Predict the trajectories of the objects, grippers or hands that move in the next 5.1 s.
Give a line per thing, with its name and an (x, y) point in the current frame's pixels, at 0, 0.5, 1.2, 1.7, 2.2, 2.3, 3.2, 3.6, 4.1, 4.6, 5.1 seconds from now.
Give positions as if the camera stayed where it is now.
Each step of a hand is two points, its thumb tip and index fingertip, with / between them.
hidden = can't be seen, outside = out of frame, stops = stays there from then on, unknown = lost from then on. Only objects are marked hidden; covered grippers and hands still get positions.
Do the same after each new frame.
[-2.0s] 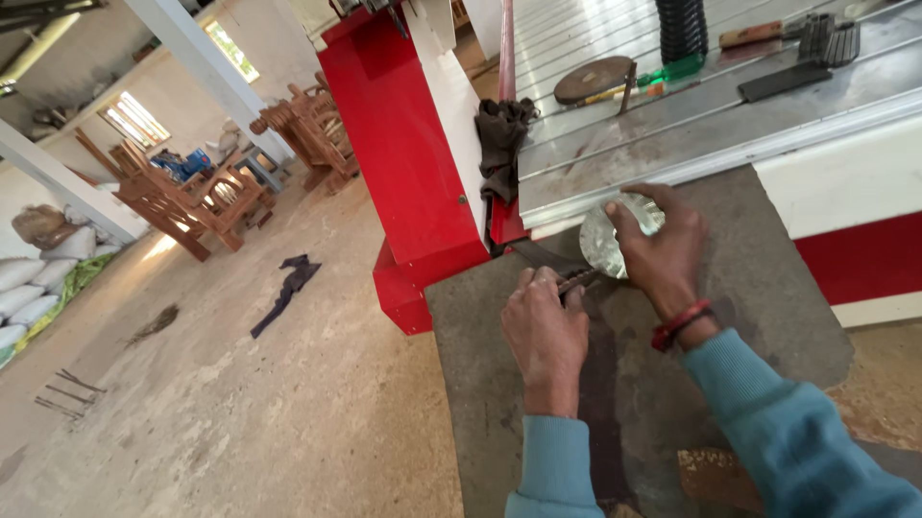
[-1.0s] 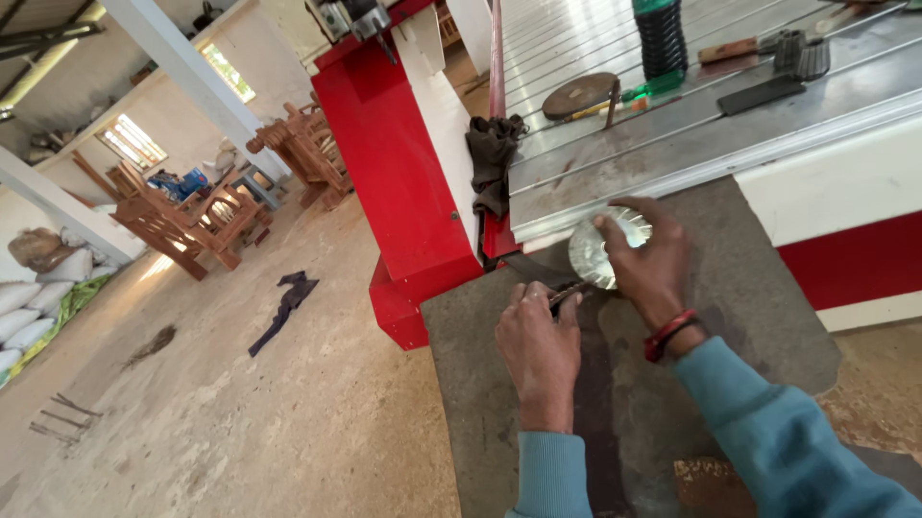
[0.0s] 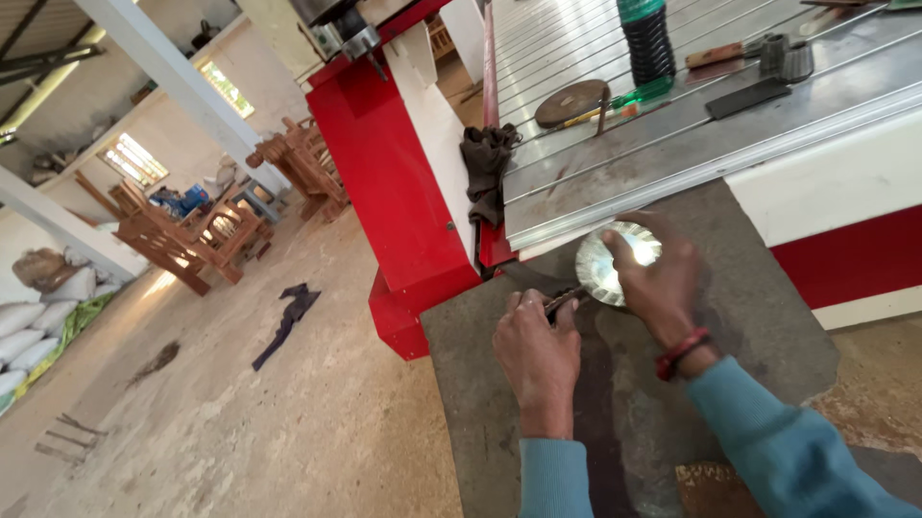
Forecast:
round silver grinding disc: (619, 263) (614, 261) (605, 257) (631, 275) (614, 260) (623, 265) (611, 254) (604, 265) (625, 282) (607, 260) (637, 255)
right hand: (607, 234)/(623, 219) (604, 233)/(617, 216) (595, 227)/(608, 211) (621, 248)/(635, 233) (605, 233)/(617, 223) (610, 233)/(628, 216) (599, 227)/(616, 212) (591, 239)/(606, 225) (612, 250)/(626, 234) (596, 233)/(608, 220) (632, 224)/(641, 216)

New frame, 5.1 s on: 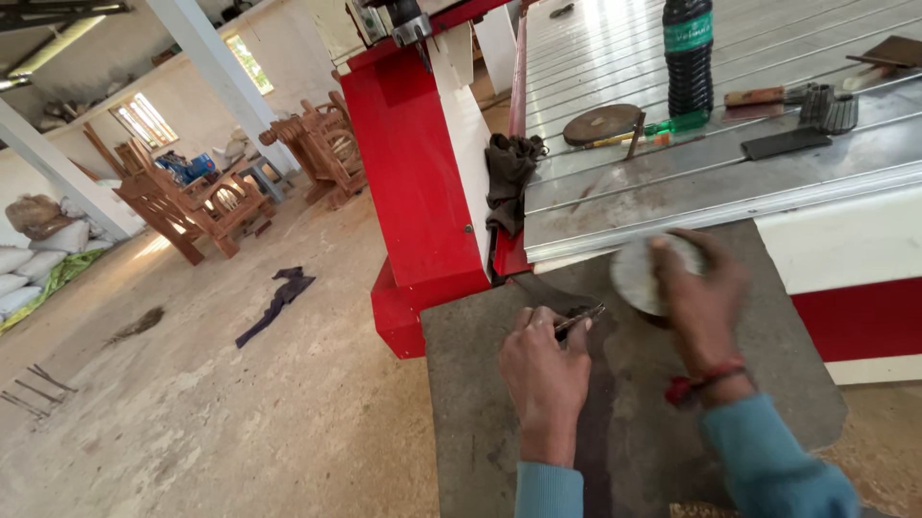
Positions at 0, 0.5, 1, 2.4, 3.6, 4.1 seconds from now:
round silver grinding disc: (657, 275) (686, 284) (660, 308) (648, 314) (664, 300) (659, 301)
right hand: (656, 243)/(665, 236) (685, 251)/(690, 244) (648, 277)/(655, 266) (630, 285)/(639, 273) (645, 270)/(660, 253) (640, 273)/(651, 256)

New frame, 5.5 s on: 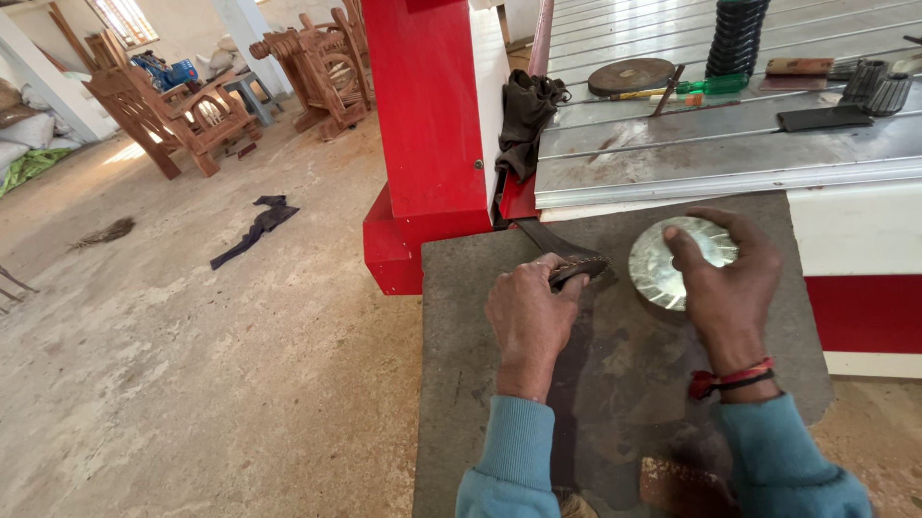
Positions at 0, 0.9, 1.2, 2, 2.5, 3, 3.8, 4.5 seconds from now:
round silver grinding disc: (683, 262) (664, 271) (658, 255) (652, 245) (653, 247) (646, 232) (659, 253) (711, 255)
left hand: (583, 281)/(566, 267) (589, 280)/(571, 270) (587, 280)/(570, 273) (593, 279)/(573, 275) (595, 283)/(575, 279) (590, 276)/(573, 277) (598, 290)/(572, 290) (590, 284)/(571, 288)
right hand: (671, 234)/(689, 216) (653, 238)/(675, 218) (651, 221)/(674, 206) (651, 215)/(670, 205) (653, 219)/(677, 206) (646, 204)/(659, 194) (658, 217)/(677, 204) (713, 225)/(726, 209)

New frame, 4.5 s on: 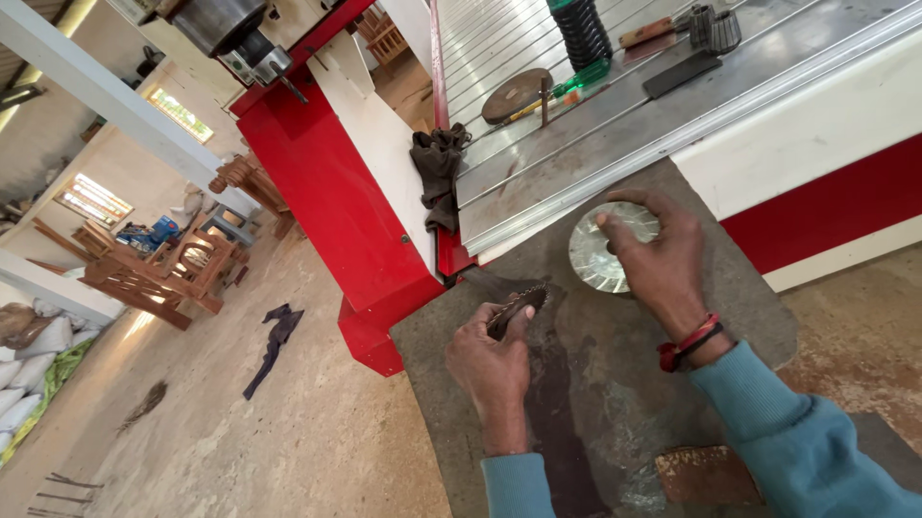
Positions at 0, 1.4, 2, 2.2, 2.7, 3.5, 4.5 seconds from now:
round silver grinding disc: (615, 246) (562, 249) (617, 249) (585, 266) (566, 250) (584, 280) (583, 271)
right hand: (603, 220)/(610, 200) (543, 226)/(559, 204) (598, 222)/(623, 205) (566, 246)/(581, 220) (551, 230)/(565, 206) (562, 262)/(576, 237) (564, 246)/(576, 222)

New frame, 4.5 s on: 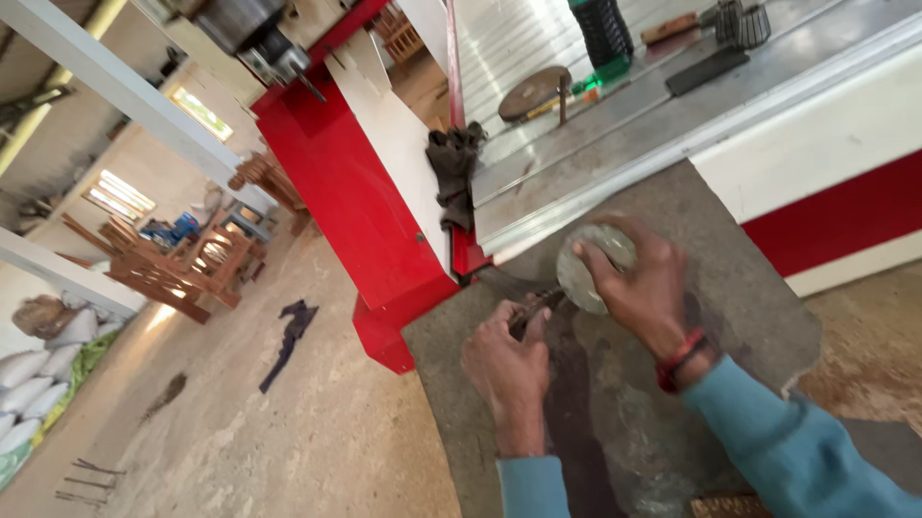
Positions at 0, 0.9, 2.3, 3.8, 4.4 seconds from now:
round silver grinding disc: (599, 268) (595, 256) (605, 274) (590, 256) (583, 244)
right hand: (580, 242)/(593, 218) (583, 239)/(596, 214) (603, 265)/(599, 248) (574, 236)/(586, 213) (569, 221)/(582, 202)

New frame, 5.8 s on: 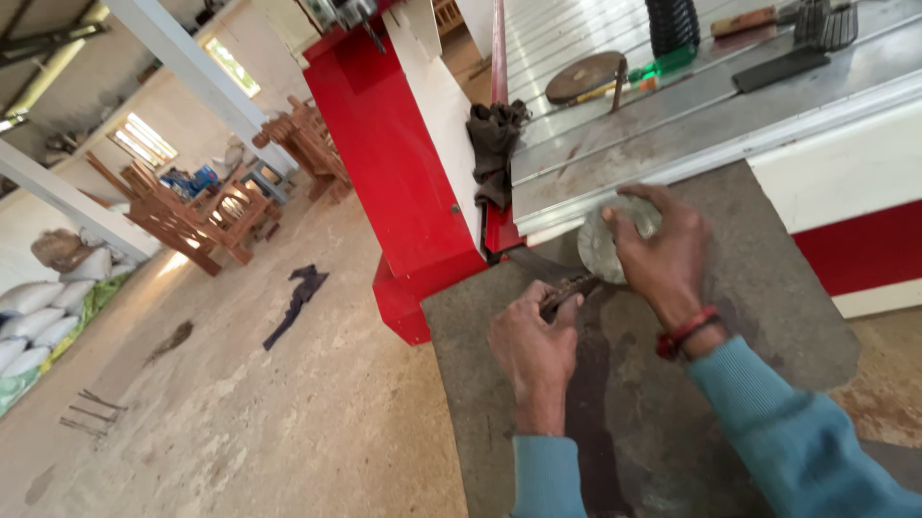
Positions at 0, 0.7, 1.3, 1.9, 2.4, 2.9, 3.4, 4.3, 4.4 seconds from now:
round silver grinding disc: (619, 239) (625, 241) (619, 232) (618, 232) (636, 250) (621, 238) (637, 254) (630, 236) (618, 227)
right hand: (611, 212)/(627, 193) (614, 215)/(629, 194) (608, 202)/(625, 183) (612, 208)/(626, 189) (625, 219)/(639, 198) (613, 213)/(624, 198) (626, 220)/(638, 199) (623, 209)/(633, 194) (610, 194)/(623, 174)

